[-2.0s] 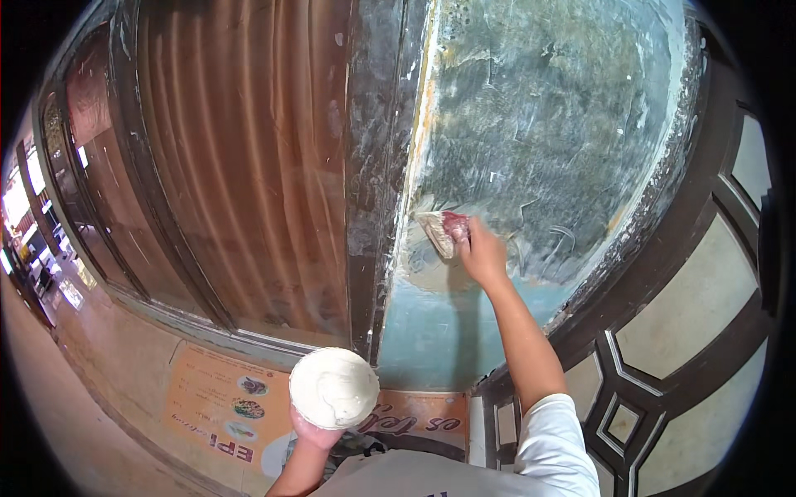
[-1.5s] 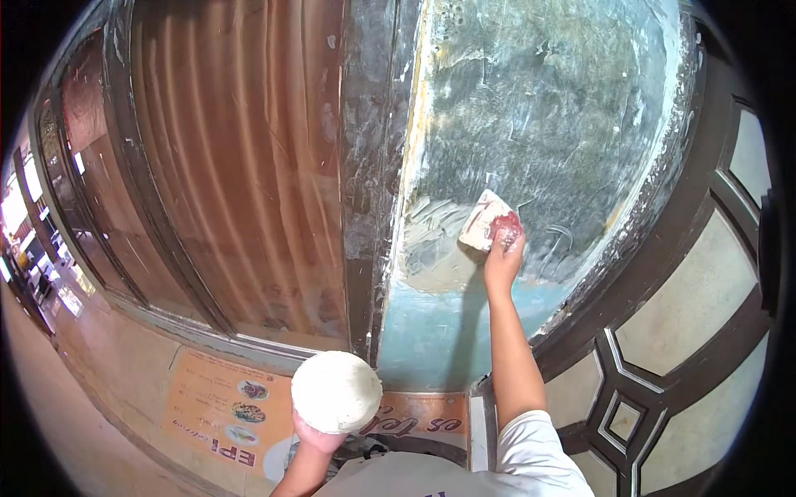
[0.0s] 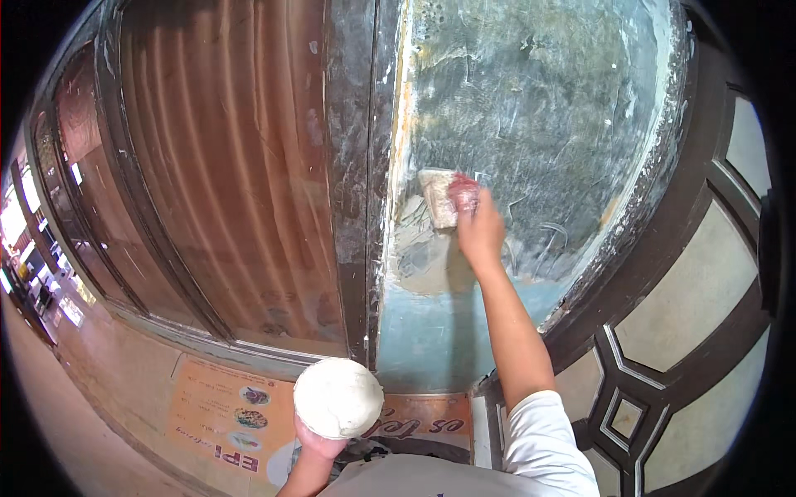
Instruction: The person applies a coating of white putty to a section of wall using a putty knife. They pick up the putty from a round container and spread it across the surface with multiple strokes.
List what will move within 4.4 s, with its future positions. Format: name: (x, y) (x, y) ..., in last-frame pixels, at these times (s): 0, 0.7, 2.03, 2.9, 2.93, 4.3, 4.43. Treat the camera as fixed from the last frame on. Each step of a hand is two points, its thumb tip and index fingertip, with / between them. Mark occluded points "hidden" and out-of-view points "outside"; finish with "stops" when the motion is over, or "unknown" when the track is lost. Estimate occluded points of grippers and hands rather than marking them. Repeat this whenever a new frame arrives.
round container of white putty: (338, 399) (344, 395) (376, 398) (418, 390) (420, 389) (454, 384) (453, 386)
red-handled putty knife: (448, 198) (484, 216) (458, 268) (496, 265) (506, 264) (480, 324) (480, 336)
left hand: (299, 391)/(327, 369) (306, 388)/(337, 366) (332, 397)/(361, 372) (378, 388)/(406, 362) (382, 387)/(409, 362) (414, 389)/(442, 360) (413, 385)/(440, 358)
right hand: (463, 203)/(474, 196) (493, 222)/(503, 217) (476, 269)/(482, 262) (494, 271)/(500, 263) (501, 273)/(507, 265) (494, 324)/(490, 317) (494, 327)/(486, 319)

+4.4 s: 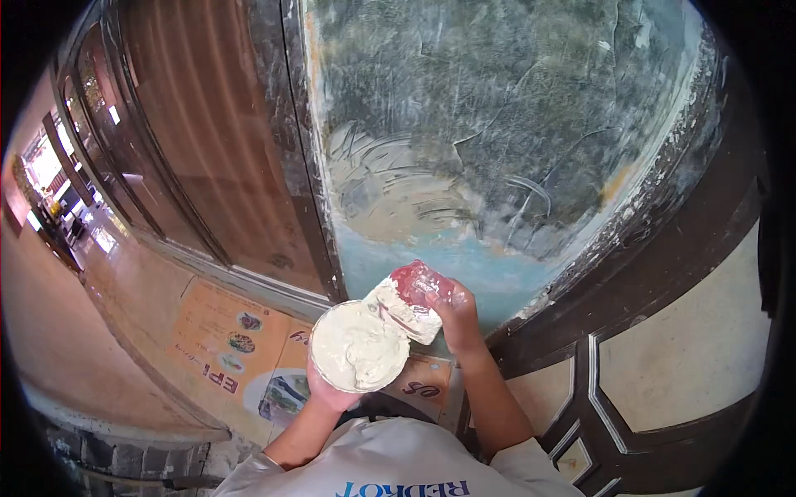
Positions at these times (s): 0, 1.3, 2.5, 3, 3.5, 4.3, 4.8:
round container of white putty: (359, 347) (286, 319) (286, 311) (289, 309) stops
red-handled putty knife: (409, 299) (285, 323) (303, 291) (309, 297) (298, 290) (341, 275) (345, 260)
left hand: (313, 331)/(356, 312) (245, 307)/(284, 291) (245, 295)/(284, 277) (250, 295)/(288, 277) (257, 295)/(290, 275) (249, 294)/(291, 278) (249, 294)/(288, 277)
right hand: (428, 294)/(424, 282) (302, 321)/(299, 307) (307, 279)/(311, 277) (311, 286)/(312, 281) (311, 282)/(316, 276) (347, 260)/(343, 256) (360, 267)/(356, 256)

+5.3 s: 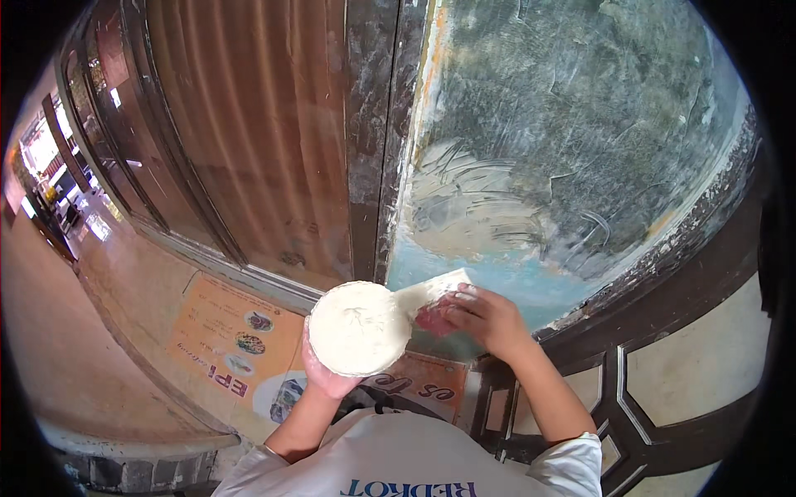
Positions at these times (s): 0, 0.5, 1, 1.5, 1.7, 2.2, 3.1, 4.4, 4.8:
round container of white putty: (359, 329) (372, 331) (369, 329) (365, 326) (369, 331) (364, 330) (373, 327) (397, 341) (397, 346)
red-handled putty knife: (435, 301) (436, 296) (435, 297) (427, 300) (445, 292) (448, 295) (431, 288) (513, 274) (492, 278)
right hand: (463, 321)/(448, 312) (450, 283)/(432, 271) (447, 284)/(431, 271) (447, 321)/(438, 311) (463, 316)/(459, 301) (469, 315)/(459, 306) (444, 275)/(427, 256) (519, 282)/(521, 279) (499, 285)/(502, 283)

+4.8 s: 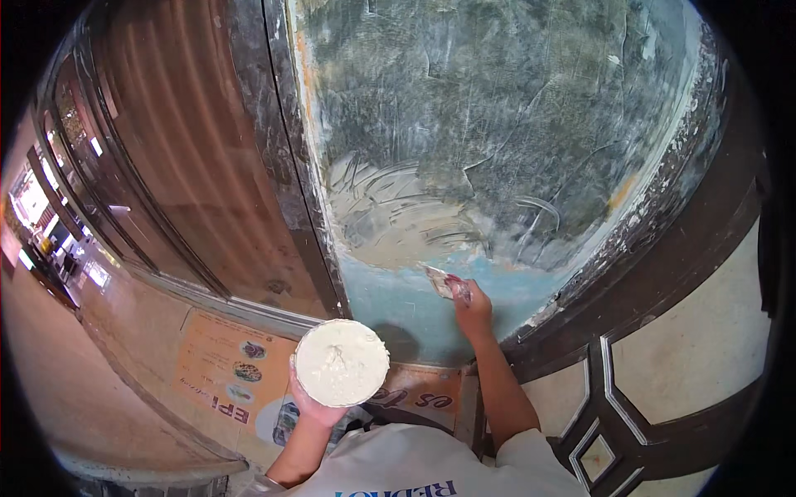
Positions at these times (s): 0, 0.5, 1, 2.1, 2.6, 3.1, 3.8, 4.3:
round container of white putty: (341, 363) (334, 364) (327, 364) hidden (344, 372) (334, 377) (315, 372) (314, 375)
red-handled putty knife: (446, 283) (459, 275) (443, 279) (493, 258) (464, 266) (443, 272) (454, 270) (436, 280)
right hand: (455, 289)/(459, 287) (464, 284)/(462, 279) (459, 280)/(455, 279) (494, 267)/(500, 256) (476, 268)/(479, 260) (460, 276)/(461, 271) (460, 275)/(460, 270) (445, 282)/(443, 277)

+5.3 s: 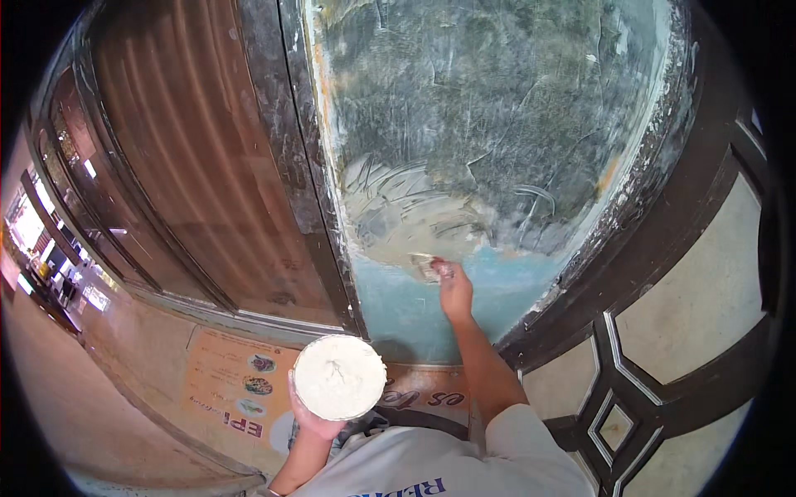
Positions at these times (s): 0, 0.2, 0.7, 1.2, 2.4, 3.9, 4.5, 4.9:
round container of white putty: (338, 378) (340, 380) (362, 383) (405, 361) (357, 359) (312, 339) (303, 340) (297, 343)
red-handled putty knife: (429, 267) (460, 265) (471, 261) (471, 327) (416, 318) (371, 308) (396, 173) (381, 201)
left hand: (288, 373)/(322, 348) (291, 377)/(323, 350) (310, 383)/(342, 355) (349, 357)/(390, 332) (300, 357)/(341, 328) (267, 331)/(300, 310) (260, 334)/(292, 313) (254, 337)/(287, 316)
right hand: (446, 275)/(448, 267) (462, 277)/(463, 270) (488, 276)/(485, 267) (499, 317)/(478, 321) (427, 295)/(423, 295) (394, 311)/(389, 303) (412, 179)/(422, 179) (398, 203)/(407, 199)

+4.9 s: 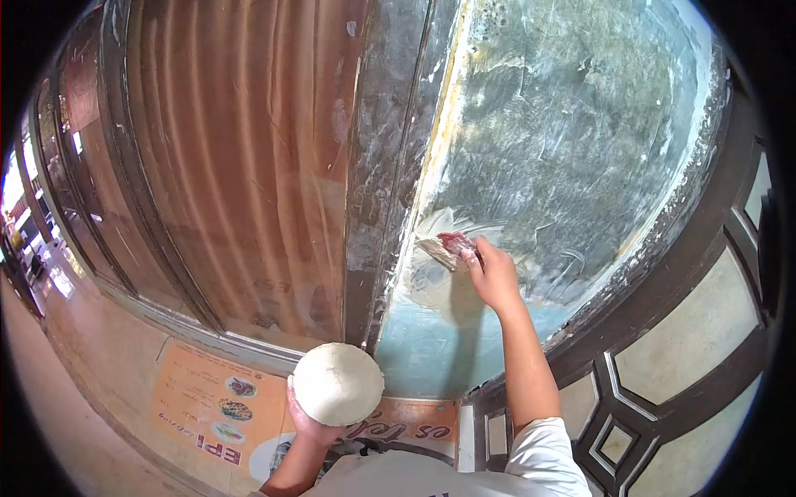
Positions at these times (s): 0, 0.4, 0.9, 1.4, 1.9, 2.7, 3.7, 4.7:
red-handled putty knife: (446, 248) (452, 235) (449, 228) (491, 217) (457, 257) (450, 248) (459, 209) (481, 239)
right hand: (465, 254)/(471, 250) (478, 235)/(483, 233) (470, 231)/(478, 234) (497, 228)/(500, 230) (486, 258)/(489, 254) (480, 247)/(482, 246) (482, 208)/(495, 207) (501, 251)/(506, 245)

